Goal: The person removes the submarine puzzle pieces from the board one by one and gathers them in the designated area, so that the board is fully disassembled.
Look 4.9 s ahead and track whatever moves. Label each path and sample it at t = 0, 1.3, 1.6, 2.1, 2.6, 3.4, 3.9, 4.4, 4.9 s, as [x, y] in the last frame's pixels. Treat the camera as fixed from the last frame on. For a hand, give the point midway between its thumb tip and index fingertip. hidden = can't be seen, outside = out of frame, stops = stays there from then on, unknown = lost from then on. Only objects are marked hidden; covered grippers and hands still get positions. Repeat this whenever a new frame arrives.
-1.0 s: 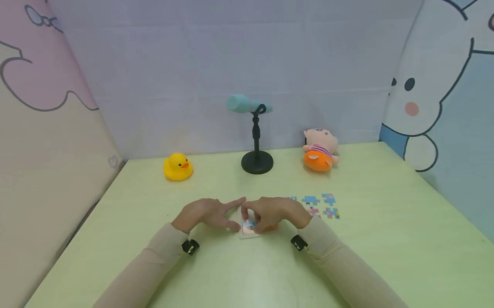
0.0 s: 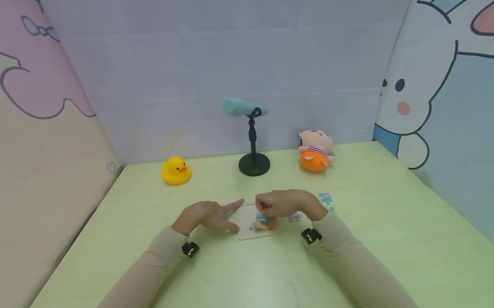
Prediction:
orange and blue corner puzzle piece: [262, 222] [298, 233] stops
right hand: [262, 214] [295, 226] [295, 226] [296, 224] [280, 218] [263, 227] [261, 227] [263, 224] [268, 223]

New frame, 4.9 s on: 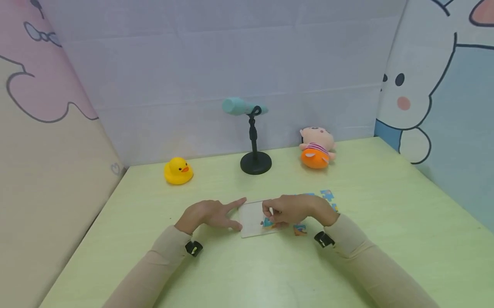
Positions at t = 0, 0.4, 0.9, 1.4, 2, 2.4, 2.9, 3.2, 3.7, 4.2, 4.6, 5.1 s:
blue edge puzzle piece: [268, 224] [274, 222] [294, 220] [314, 225] [320, 227] stops
yellow-orange corner puzzle piece: [272, 223] [272, 223] [272, 223] [272, 223] [272, 223] [272, 223] [272, 223] [272, 223] [272, 223] [272, 223] [272, 220] [290, 217]
right hand: [269, 221] [277, 218] [296, 216] [316, 219] [321, 220] [322, 220] [306, 214] [290, 211] [276, 220] [273, 221] [271, 213] [289, 211]

